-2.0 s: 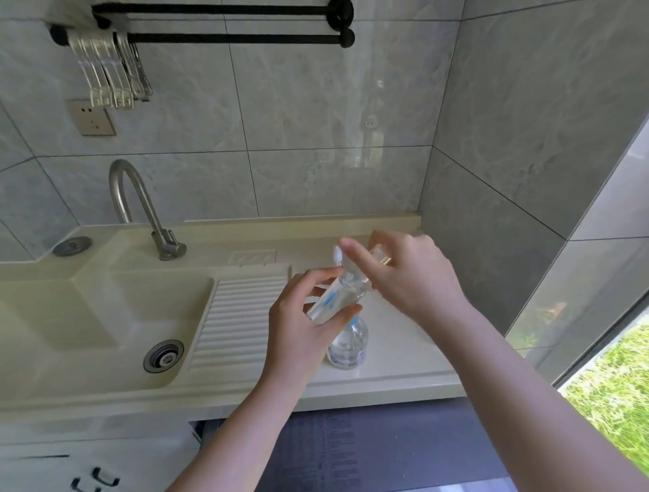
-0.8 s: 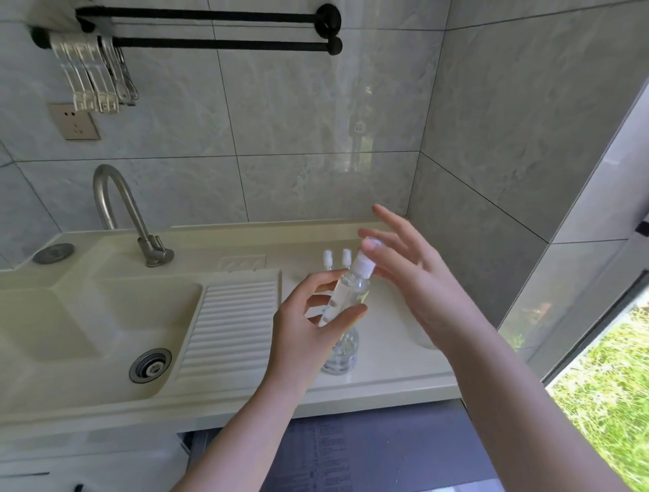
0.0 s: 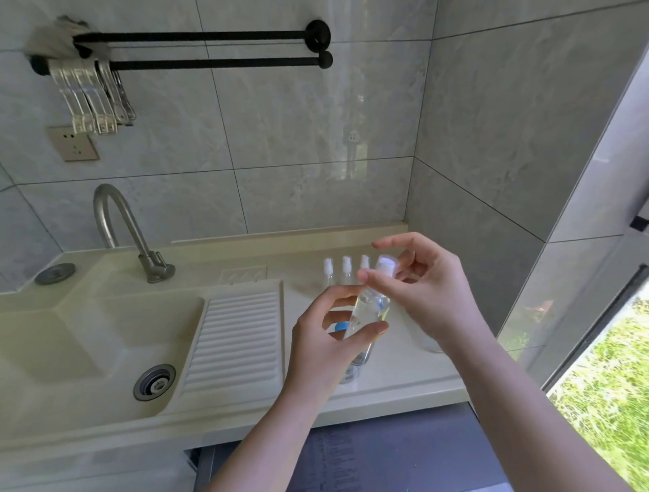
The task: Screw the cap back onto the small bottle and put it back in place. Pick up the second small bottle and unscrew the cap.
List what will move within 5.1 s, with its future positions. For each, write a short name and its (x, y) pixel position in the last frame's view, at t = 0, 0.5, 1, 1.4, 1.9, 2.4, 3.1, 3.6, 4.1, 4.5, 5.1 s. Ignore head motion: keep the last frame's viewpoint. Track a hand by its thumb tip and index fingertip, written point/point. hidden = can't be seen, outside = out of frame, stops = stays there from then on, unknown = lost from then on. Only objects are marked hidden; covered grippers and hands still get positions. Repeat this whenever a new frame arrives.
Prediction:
small clear spray bottle with white cap: (369, 312) (374, 322) (361, 328) (353, 337) (359, 341) (425, 294) (418, 266) (409, 265) stops
small clear bottle: (330, 282) (330, 282) (330, 282) (330, 282) (330, 282) (330, 282) (330, 282) (330, 282) (330, 282) (330, 282) (312, 282)
left hand: (387, 321)/(368, 290) (388, 325)/(373, 293) (375, 329)/(363, 299) (370, 345)/(356, 311) (375, 350)/(351, 313) (407, 321)/(393, 299) (411, 304)/(414, 294) (406, 300)/(407, 287) (400, 265)/(398, 255) (326, 262)/(324, 252) (320, 287)/(301, 267)
right hand: (359, 273)/(375, 247) (362, 263)/(376, 232) (375, 277)/(377, 232) (348, 303)/(362, 269) (343, 308)/(370, 308) (418, 287)/(425, 292) (413, 269)/(423, 264) (406, 266)/(410, 266) (406, 241)/(417, 222) (337, 259)/(327, 242) (320, 259)/(315, 251)

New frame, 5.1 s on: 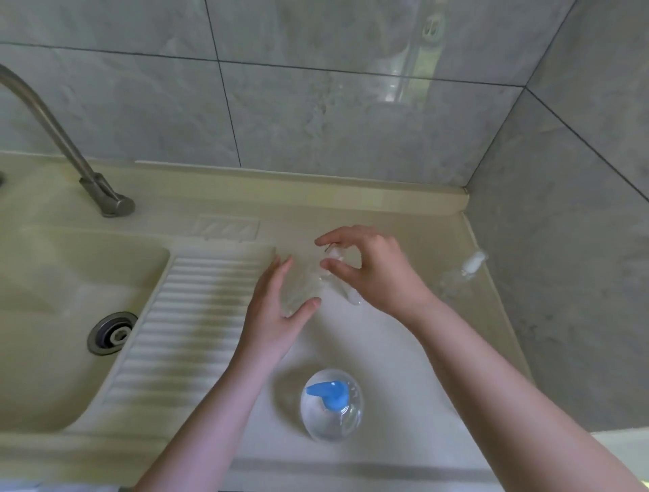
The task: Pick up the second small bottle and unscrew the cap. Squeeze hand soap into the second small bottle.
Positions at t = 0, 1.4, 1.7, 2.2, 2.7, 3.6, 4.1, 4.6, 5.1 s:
small clear bottle: (307, 287) (332, 293) (332, 295) (277, 313) (250, 381) (282, 376) (283, 369) stops
white spray cap with tube: (333, 254) (362, 254) (361, 256) (484, 310) (388, 415) (391, 475) stops
left hand: (317, 300)/(295, 258) (355, 309)/(330, 305) (351, 312)/(327, 305) (299, 349)/(279, 340) (256, 441)/(249, 411) (282, 428)/(276, 386) (281, 417)/(277, 373) (277, 412)/(279, 360) (279, 419)/(283, 368)
right hand: (325, 260)/(319, 243) (336, 258)/(369, 214) (334, 259)/(356, 227) (475, 291)/(484, 276) (388, 406)/(395, 410) (326, 338)/(321, 349) (333, 333)/(339, 337) (321, 330)/(343, 288) (330, 322)/(339, 282)

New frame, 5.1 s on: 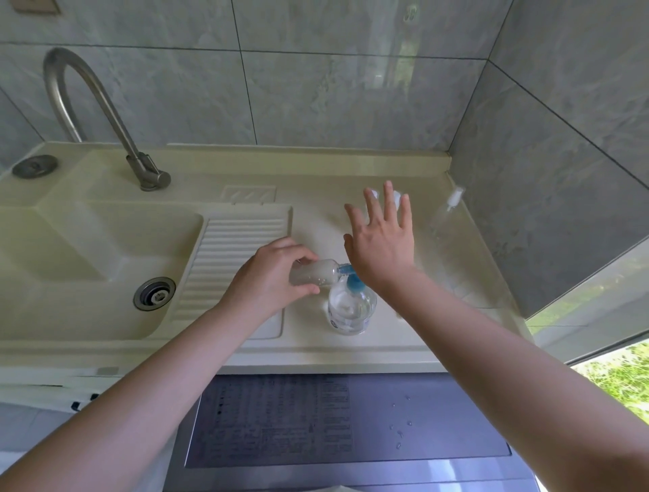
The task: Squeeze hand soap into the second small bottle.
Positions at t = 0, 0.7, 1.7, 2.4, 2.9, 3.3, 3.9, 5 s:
right hand: (348, 231)/(352, 204) (354, 228)/(359, 204) (349, 230)/(354, 195) (358, 235)/(354, 201) (366, 229)/(360, 190) (368, 229)/(361, 191) (361, 242)/(364, 214) (357, 242)/(364, 212)

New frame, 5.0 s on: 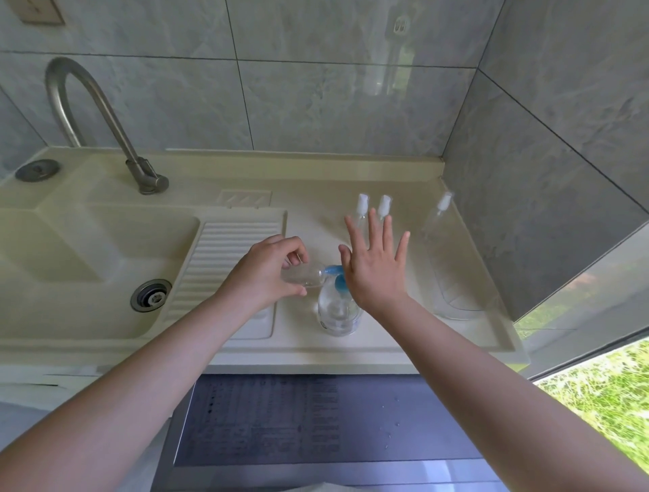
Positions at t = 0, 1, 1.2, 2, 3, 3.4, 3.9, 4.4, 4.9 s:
right hand: (344, 244)/(353, 215) (345, 243)/(366, 208) (348, 248)/(358, 219) (346, 254)/(355, 232) (340, 243)/(361, 221) (339, 243)/(358, 219) stops

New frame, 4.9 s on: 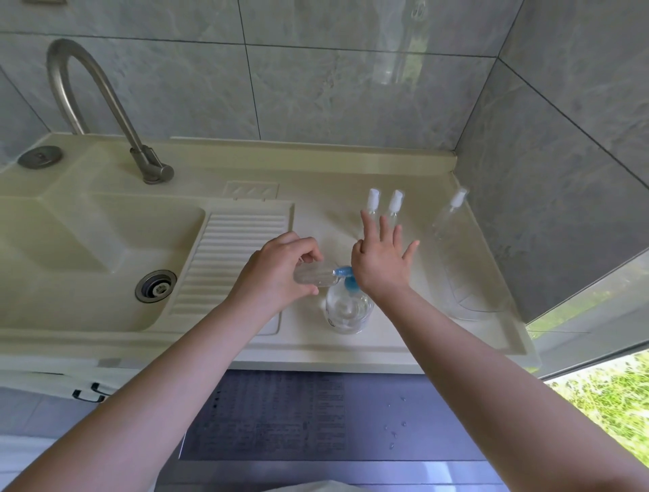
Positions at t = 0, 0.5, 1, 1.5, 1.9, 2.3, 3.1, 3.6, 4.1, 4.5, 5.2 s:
right hand: (365, 242)/(368, 210) (366, 240)/(366, 201) (369, 242)/(361, 198) (365, 243)/(353, 195) (358, 246)/(346, 191) (366, 242)/(352, 193) (362, 241)/(355, 202) (360, 247)/(363, 219) (359, 252)/(364, 229) (350, 261)/(357, 247) (353, 261)/(369, 238)

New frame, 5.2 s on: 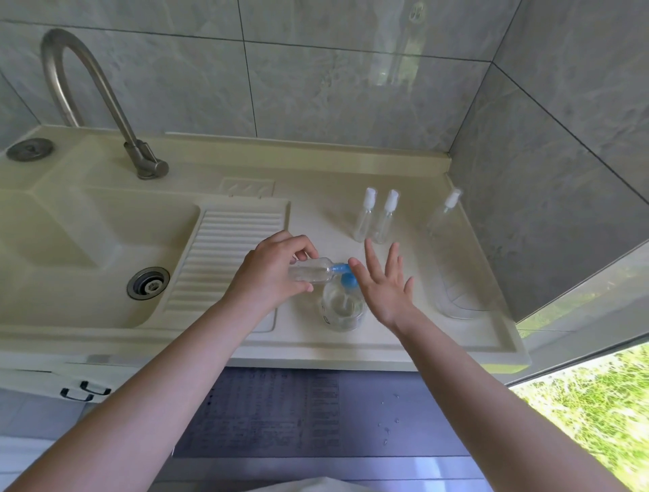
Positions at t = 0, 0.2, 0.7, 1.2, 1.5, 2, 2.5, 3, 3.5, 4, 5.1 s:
right hand: (350, 259)/(366, 237) (350, 259)/(371, 238) (352, 257)/(376, 233) (352, 257)/(369, 235) (356, 246)/(371, 225) (350, 231)/(352, 208) (352, 227)/(354, 200) (355, 225)/(348, 203) (349, 230)/(347, 238) (345, 233)/(343, 225) (358, 225)/(345, 194)

